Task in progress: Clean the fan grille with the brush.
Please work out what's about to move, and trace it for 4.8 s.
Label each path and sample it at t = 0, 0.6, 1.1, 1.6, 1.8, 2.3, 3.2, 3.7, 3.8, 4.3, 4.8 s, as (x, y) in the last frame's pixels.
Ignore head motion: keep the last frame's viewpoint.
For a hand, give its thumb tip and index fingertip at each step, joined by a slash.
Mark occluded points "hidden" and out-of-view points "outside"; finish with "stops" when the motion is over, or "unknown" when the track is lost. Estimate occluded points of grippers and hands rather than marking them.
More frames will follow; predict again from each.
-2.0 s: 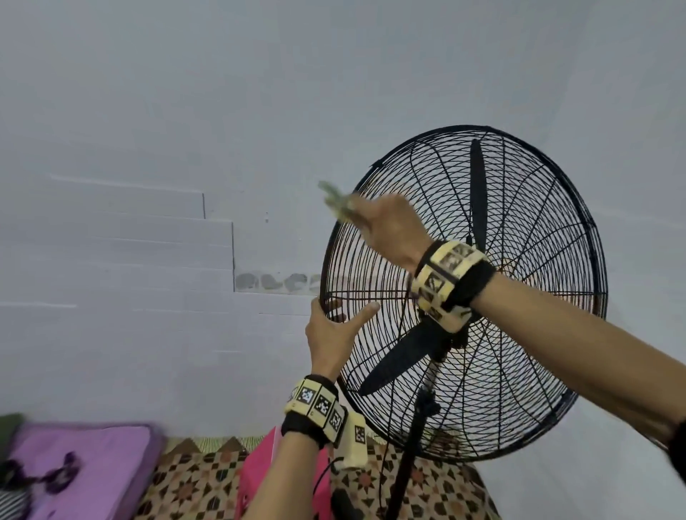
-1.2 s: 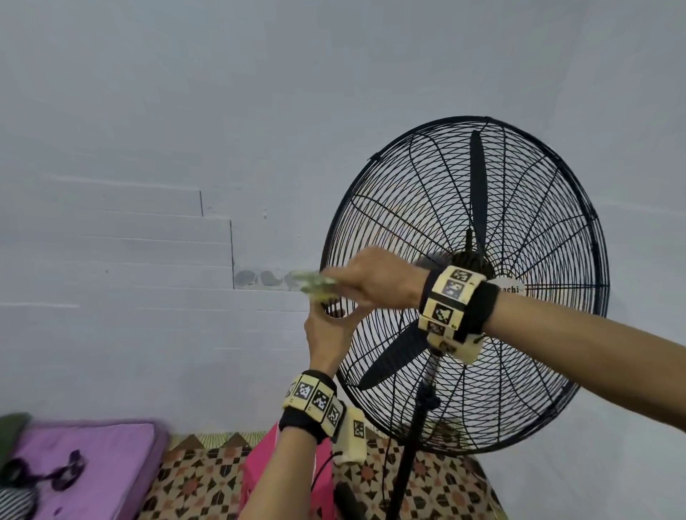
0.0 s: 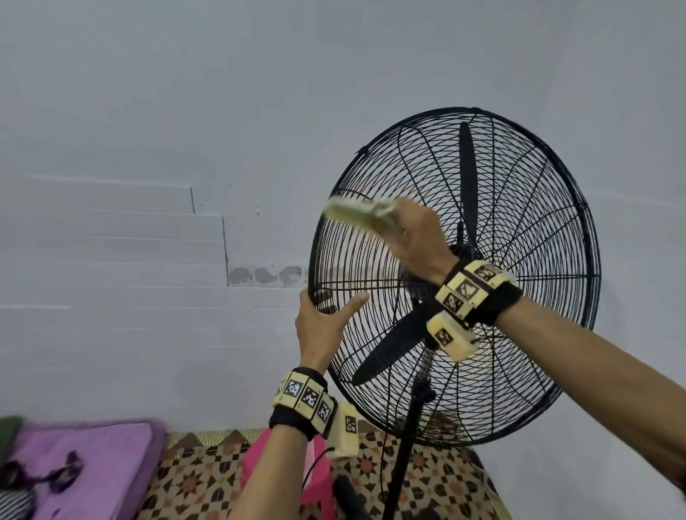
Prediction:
pale green brush with yellow bristles: (356, 212) (357, 266) (383, 217) (372, 258) (379, 236) (379, 276) (444, 252) (444, 303) (454, 264) (447, 295) (464, 267)
black pedestal fan: (454, 277) (453, 276) (454, 276) (454, 275) (461, 274) (467, 272) (487, 273) (485, 272) (487, 273) (496, 273) (485, 274)
left hand: (365, 293)/(327, 285) (363, 293)/(325, 285) (364, 293)/(325, 282) (362, 294)/(328, 284) (363, 293)/(330, 285) (364, 295)/(327, 287) (401, 312)/(347, 309) (403, 313)/(349, 313) (407, 314)/(350, 312) (411, 254)/(348, 252) (402, 263)/(341, 260)
right hand: (370, 215)/(369, 204) (372, 257)/(371, 247) (396, 223)/(398, 220) (387, 247)/(384, 238) (391, 236)/(390, 227) (407, 296)/(391, 270) (462, 298)/(451, 254) (473, 326)/(452, 295) (477, 295)/(463, 261) (476, 319)/(453, 290) (488, 288)/(472, 261)

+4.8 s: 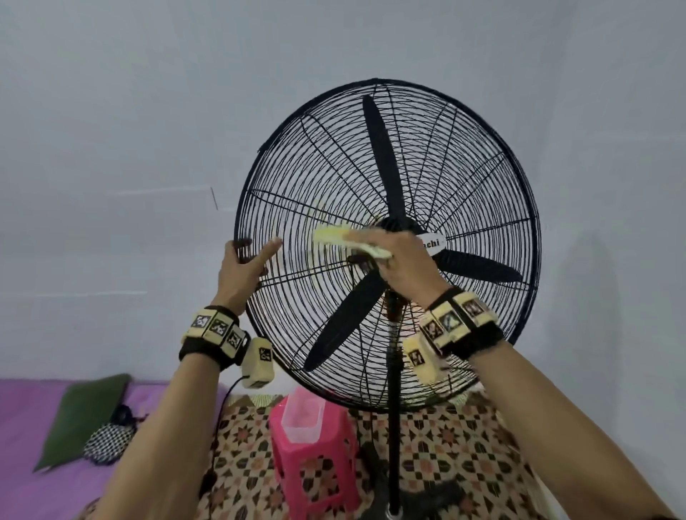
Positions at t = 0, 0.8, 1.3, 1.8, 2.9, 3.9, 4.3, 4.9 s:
pale green brush with yellow bristles: (345, 239) (366, 242) (370, 256) (376, 236) (377, 283) (386, 269) (347, 281) (326, 285)
black pedestal fan: (389, 244) (391, 242) (392, 243) (390, 242) (380, 243) (352, 246) (342, 247) (335, 248)
left hand: (278, 239)/(254, 241) (279, 240)/(255, 241) (282, 236)/(257, 239) (280, 240)/(256, 242) (280, 240)/(257, 241) (264, 247)/(264, 265) (266, 247)/(248, 270) (262, 249)/(254, 267)
right hand: (374, 258)/(351, 232) (402, 268)/(371, 243) (399, 262)/(373, 242) (403, 256)/(382, 232) (385, 280)/(379, 257) (396, 270)/(395, 272) (360, 281)/(357, 285) (334, 290)/(333, 294)

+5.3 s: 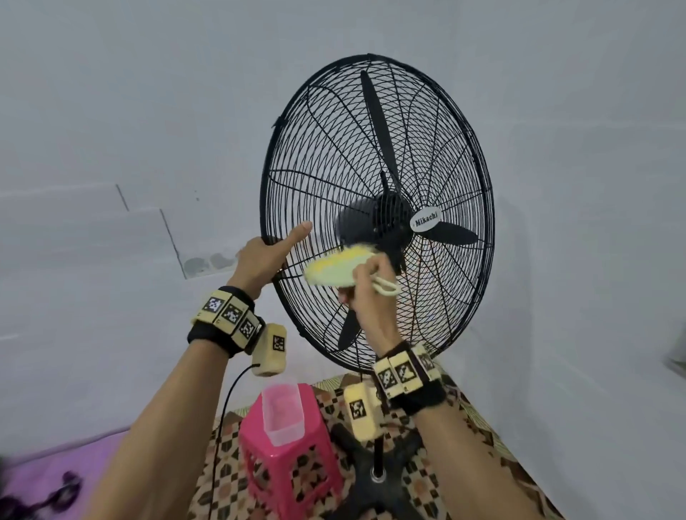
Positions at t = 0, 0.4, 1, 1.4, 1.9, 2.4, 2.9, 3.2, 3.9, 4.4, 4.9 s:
pale green brush with yellow bristles: (341, 268) (322, 289) (339, 289) (368, 301) (342, 307) (383, 287) (350, 313) (342, 321) (366, 358) (339, 296) (331, 300)
black pedestal fan: (381, 217) (380, 218) (383, 218) (386, 221) (389, 221) (390, 221) (392, 221) (393, 223) (394, 220) (396, 214) (391, 210)
left hand: (310, 223)/(285, 249) (314, 225)/(292, 240) (326, 224)/(301, 250) (349, 227)/(324, 247) (354, 230)/(313, 244) (354, 227)/(310, 239) (350, 226)/(306, 240) (348, 224)/(305, 241) (332, 226)/(304, 261) (326, 215)/(297, 247) (309, 210)/(288, 242)
right hand: (354, 271)/(357, 273) (342, 283)/(349, 287) (336, 296)/(350, 308) (368, 307)/(373, 319) (353, 308)/(359, 321) (387, 294)/(393, 306) (351, 333)/(362, 343) (338, 332)/(347, 341) (361, 365)/(368, 370) (344, 302)/(358, 309) (336, 305)/(348, 310)

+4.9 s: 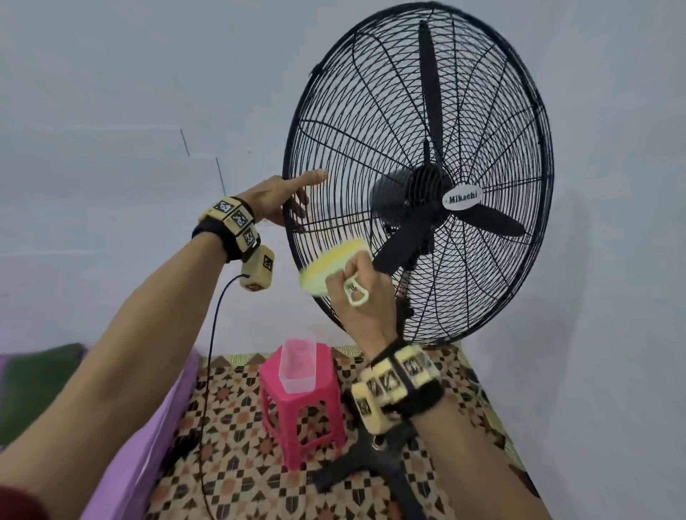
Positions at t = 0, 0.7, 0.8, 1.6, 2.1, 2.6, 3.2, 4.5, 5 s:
pale green brush with yellow bristles: (334, 268) (343, 263) (332, 251) (335, 274) (343, 215) (352, 268) (354, 214) (368, 206) (396, 219)
left hand: (328, 172)/(311, 204) (312, 186)/(299, 207) (313, 190)/(306, 214) (305, 181)/(304, 202) (307, 179)/(302, 200) (301, 183)/(297, 207) (316, 212)/(296, 227) (314, 211)/(284, 226) (314, 211)/(285, 227)
right hand: (339, 274)/(350, 282) (350, 262)/(362, 271) (336, 241)/(347, 250) (331, 248)/(339, 255) (341, 216)/(345, 206) (352, 239)/(360, 257) (356, 217)/(356, 212) (384, 189)/(379, 207) (408, 213)/(400, 222)

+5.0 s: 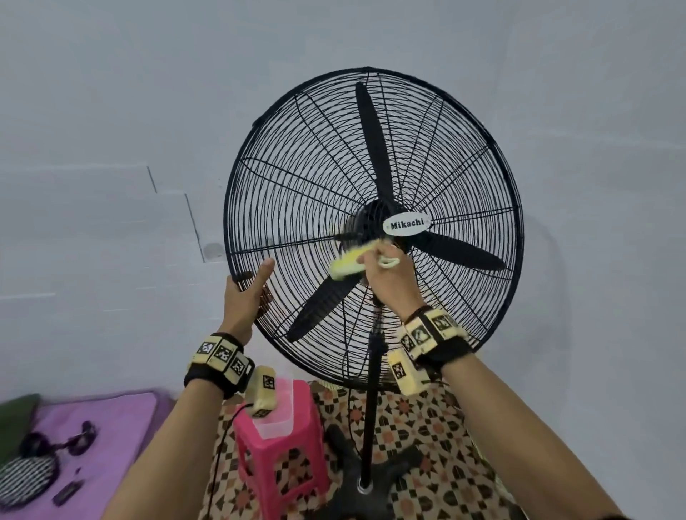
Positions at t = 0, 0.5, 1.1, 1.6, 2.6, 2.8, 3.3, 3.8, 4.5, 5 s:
pale green brush with yellow bristles: (356, 261) (355, 242) (374, 257) (377, 232) (387, 259) (400, 243) (384, 272) (390, 259) (384, 278) (367, 298)
black pedestal fan: (376, 227) (374, 228) (373, 228) (373, 229) (372, 229) (370, 230) (359, 233) (359, 233) (354, 235) (352, 236)
left hand: (270, 256)/(246, 270) (271, 259)/(252, 270) (275, 260)/(254, 273) (277, 261)/(255, 275) (284, 292)/(280, 297) (285, 289)/(284, 297) (292, 296)/(288, 301) (299, 293)/(296, 302) (290, 297)/(288, 318) (293, 301)/(299, 318)
right hand: (367, 254)/(360, 263) (369, 236)/(361, 245) (387, 238)/(384, 250) (390, 228)/(387, 234) (404, 247)/(413, 232) (407, 244)/(424, 226) (402, 252)/(400, 242) (403, 254)/(412, 237) (400, 272)/(410, 254) (381, 300)/(392, 276)

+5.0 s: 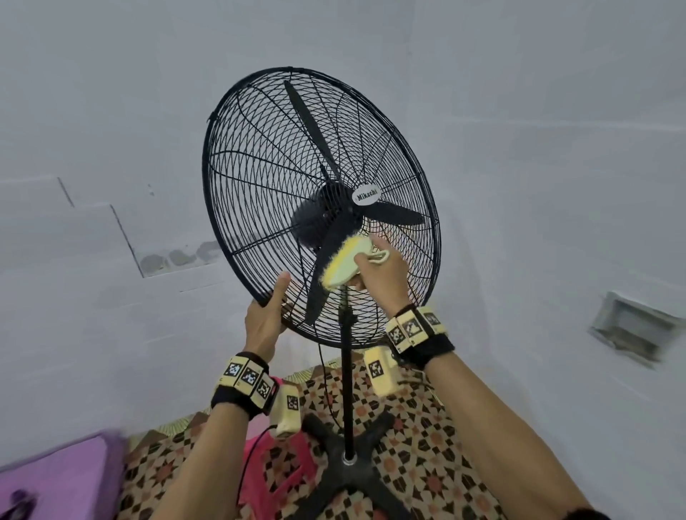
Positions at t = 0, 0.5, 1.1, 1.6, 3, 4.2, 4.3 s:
pale green brush with yellow bristles: (347, 262) (330, 299) (344, 285) (332, 303) (300, 353) (374, 343) (340, 331)
right hand: (360, 260)/(364, 240) (341, 288)/(342, 270) (358, 282)/(363, 261) (325, 324)/(344, 297) (299, 364)/(311, 333) (370, 350)/(380, 325) (345, 337)/(352, 309)

